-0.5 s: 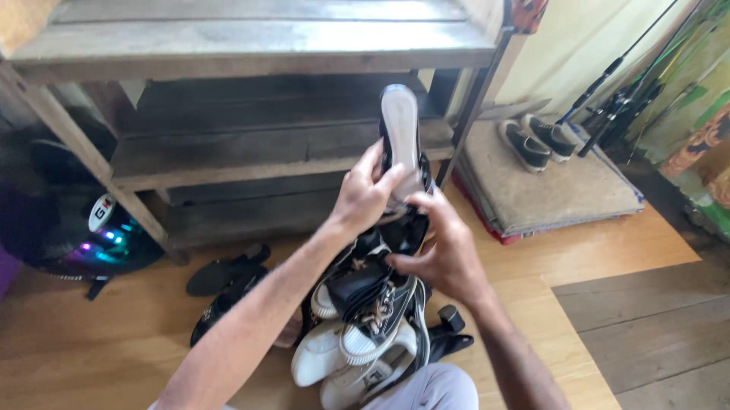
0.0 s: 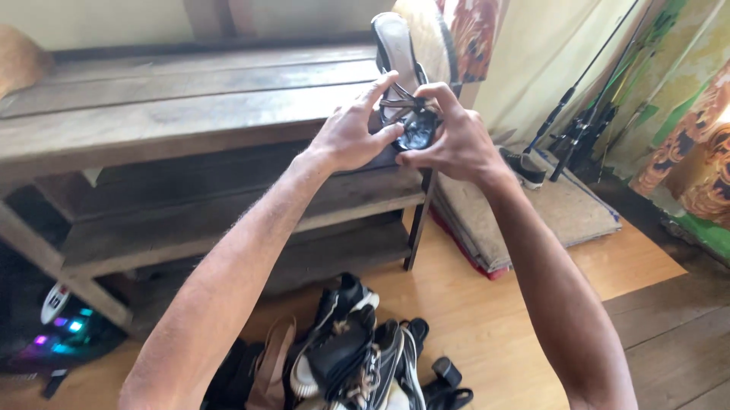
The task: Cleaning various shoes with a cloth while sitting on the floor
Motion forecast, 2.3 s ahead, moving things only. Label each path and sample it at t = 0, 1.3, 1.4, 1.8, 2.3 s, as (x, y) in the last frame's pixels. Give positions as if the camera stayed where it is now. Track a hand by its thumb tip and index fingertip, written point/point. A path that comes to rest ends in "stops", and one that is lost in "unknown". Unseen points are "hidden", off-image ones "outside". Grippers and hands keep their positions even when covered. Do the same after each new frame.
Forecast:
black strappy heeled sandal: (403, 82) (397, 64) (395, 63) stops
left hand: (401, 130)/(398, 70) (400, 103)/(399, 76) (399, 102)/(397, 75) (398, 99)/(395, 71) (393, 110)/(391, 83)
right hand: (395, 163)/(415, 96) (401, 107)/(408, 64) (403, 110)/(409, 66) (396, 107)/(403, 64) (399, 110)/(411, 55)

